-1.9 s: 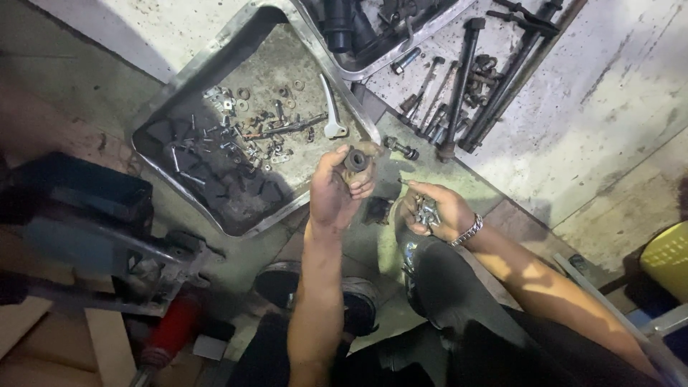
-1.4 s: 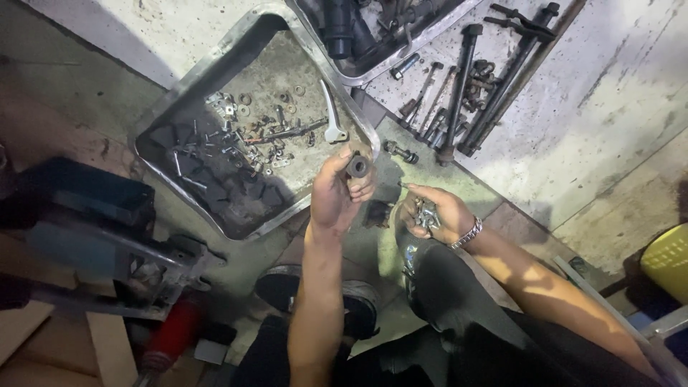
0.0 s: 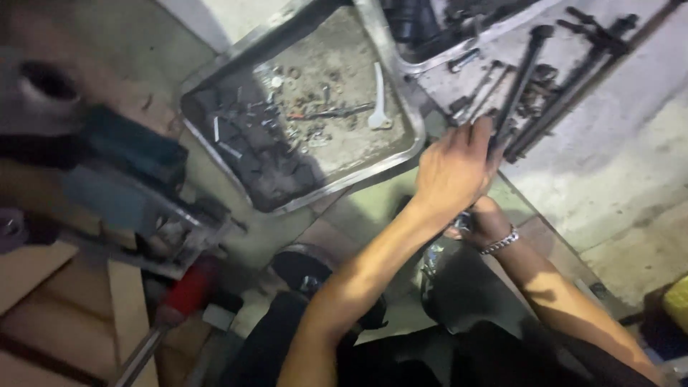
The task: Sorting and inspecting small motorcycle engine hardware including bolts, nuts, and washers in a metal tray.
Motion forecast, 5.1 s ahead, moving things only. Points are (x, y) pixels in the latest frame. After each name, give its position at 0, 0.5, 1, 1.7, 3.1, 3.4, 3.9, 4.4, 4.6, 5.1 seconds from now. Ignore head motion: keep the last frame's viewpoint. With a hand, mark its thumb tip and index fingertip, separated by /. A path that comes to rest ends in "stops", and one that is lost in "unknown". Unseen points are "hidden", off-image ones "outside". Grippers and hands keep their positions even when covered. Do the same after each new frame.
dark round metal bushing: (465, 140) (482, 120) stops
handful of bolts and nuts: (462, 223) (468, 212) (461, 213) (482, 224) hidden hidden (553, 169) (540, 147) (542, 142) (541, 110)
long slim bolt: hidden (433, 190) (435, 195) (459, 195) (444, 184) (480, 173) (569, 148) (572, 124) (577, 120) hidden
few small metal nuts: hidden hidden hidden (402, 204) hidden hidden (447, 185) (461, 175) (460, 169) hidden
left hand: (500, 145)/(482, 125) (277, 179)/(259, 160) (391, 206)/(397, 197) (436, 222)/(431, 179) (417, 221)/(401, 184) (408, 192)/(393, 186) (441, 170)/(471, 170) (451, 162)/(482, 158) (456, 161)/(481, 154) (523, 137)/(541, 92)
right hand: (453, 202)/(442, 199) (448, 183)/(450, 210) (446, 185)/(442, 214) (493, 191)/(478, 215) (444, 204)/(458, 207) (446, 202)/(451, 200) (572, 151)/(549, 155) (597, 115)/(543, 114) (603, 114)/(549, 106) (578, 109)/(585, 82)

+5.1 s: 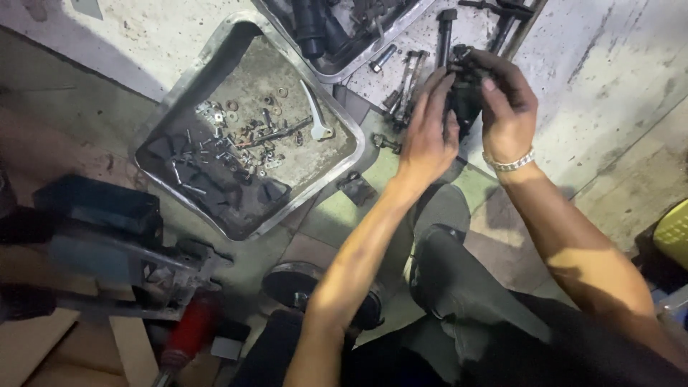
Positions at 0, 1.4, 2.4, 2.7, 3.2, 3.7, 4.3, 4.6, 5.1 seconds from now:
handful of bolts and nuts: (469, 86) (450, 81) stops
gray sleeved spring with hook: hidden (400, 157) (363, 178) (348, 184) (313, 198) (288, 208) (278, 196) (273, 190) (263, 179)
left hand: (451, 117)/(452, 73) (369, 171)/(365, 164) (336, 155)/(336, 155) (310, 170)/(308, 177) (309, 262)/(305, 258) (249, 200)/(245, 192) (249, 185)/(241, 181) (229, 174)/(213, 166) (213, 174)/(204, 159)
right hand: (481, 83)/(481, 56) (395, 174)/(410, 160) (392, 178)/(379, 168) (392, 191)/(372, 181) (381, 260)/(379, 227) (311, 216)/(306, 195) (288, 197)/(283, 186) (271, 177)/(261, 164) (261, 169)/(268, 153)

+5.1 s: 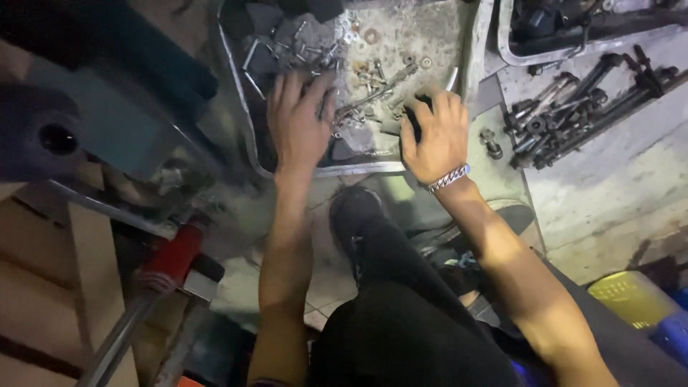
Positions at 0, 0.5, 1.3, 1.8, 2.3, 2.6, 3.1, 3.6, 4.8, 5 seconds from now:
gray sleeved spring with hook: (391, 128) (401, 127) (404, 121) (403, 128) (404, 128) (404, 129) (406, 129) (416, 131) (368, 129) (375, 121)
left hand: (329, 95)/(333, 73) (300, 79)/(296, 69) (397, 120)/(387, 113) (339, 49)/(334, 37) (375, 51)/(364, 37) (366, 55)/(363, 38) (357, 47)/(348, 44) (401, 139)/(406, 124) (374, 187)/(370, 161) (373, 186)/(368, 160)
right hand: (403, 118)/(409, 103) (415, 132)/(418, 114) (421, 114)/(407, 108) (430, 118)/(423, 129) (427, 120)/(422, 133) (427, 120)/(423, 133) (436, 124)/(429, 129) (462, 130)/(452, 133) (369, 135)/(369, 135) (371, 122)/(376, 124)

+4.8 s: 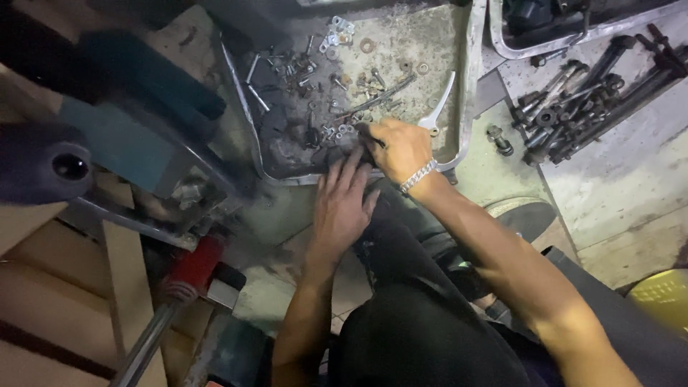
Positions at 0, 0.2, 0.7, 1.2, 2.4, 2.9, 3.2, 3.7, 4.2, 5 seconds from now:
gray sleeved spring with hook: (368, 135) (371, 127) (372, 140) (372, 155) (365, 129) stops
left hand: (377, 192)/(371, 167) (376, 191)/(370, 166) (378, 189)/(371, 165) (376, 175)/(369, 155) (333, 121)/(323, 116) (333, 109)/(322, 103) (347, 115)/(334, 105) (353, 124)/(346, 109) (345, 127)/(347, 119) (376, 133)/(371, 129)
right hand: (371, 141)/(371, 141) (372, 128)/(376, 130) (352, 128)/(363, 127) (387, 132)/(391, 128) (402, 124)/(384, 125) (401, 128)/(384, 129) (402, 129)/(384, 128) (403, 129)/(384, 129) (404, 128)/(385, 128) (404, 127)/(390, 126)

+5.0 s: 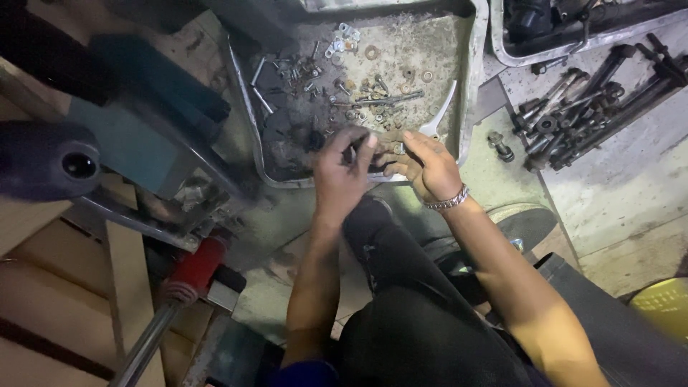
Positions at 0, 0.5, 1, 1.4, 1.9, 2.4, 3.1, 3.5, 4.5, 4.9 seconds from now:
left hand: (376, 138)/(372, 134) (385, 150)/(379, 144) (377, 156)/(373, 146) (359, 152)/(354, 145) (384, 119)/(376, 110) (386, 126)/(379, 113) (394, 135)/(382, 126) (351, 122)/(342, 117) (286, 107)/(288, 108) (321, 108)/(314, 105)
right hand: (404, 132)/(391, 131) (401, 131)/(393, 132) (392, 150)/(389, 146) (425, 141)/(420, 142) (427, 152)/(427, 152) (421, 150)/(413, 137) (427, 142)/(412, 143) (425, 142)/(413, 145) (423, 148)/(413, 139) (427, 152)/(414, 141)

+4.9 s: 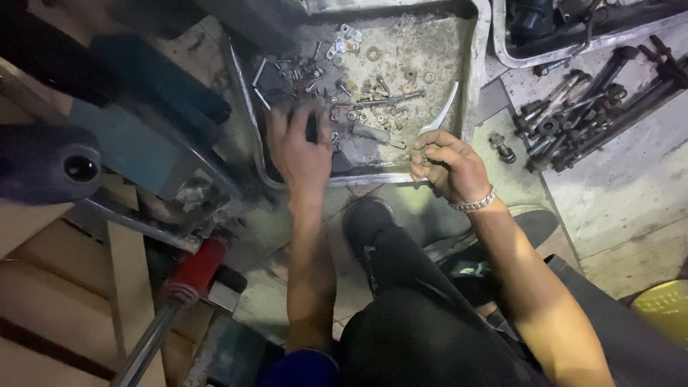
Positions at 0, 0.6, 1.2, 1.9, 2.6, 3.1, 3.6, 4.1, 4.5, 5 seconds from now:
gray sleeved spring with hook: (372, 133) (372, 133) (372, 133) (372, 133) (386, 151) (384, 160) (377, 160) (377, 160) (377, 160) hidden
thin dark metal rod: (378, 101) (378, 101) (392, 112) (393, 117) (400, 132) hidden hidden hidden hidden hidden
left hand: (323, 110)/(315, 107) (341, 83)/(335, 77) (372, 114)/(358, 109) (366, 119)/(353, 112) (383, 154)/(374, 135) (381, 166)/(379, 162) (372, 131)/(358, 118) (372, 132)/(377, 133) (356, 131)/(349, 129) (424, 157)/(421, 145)
right hand: (428, 154)/(415, 142) (428, 150)/(416, 140) (426, 148)/(417, 137) (426, 146)/(417, 138) (429, 133)/(413, 135) (427, 138)/(416, 138) (423, 141)/(412, 135) (423, 141)/(412, 136) (429, 136)/(411, 135) (444, 124)/(406, 129)

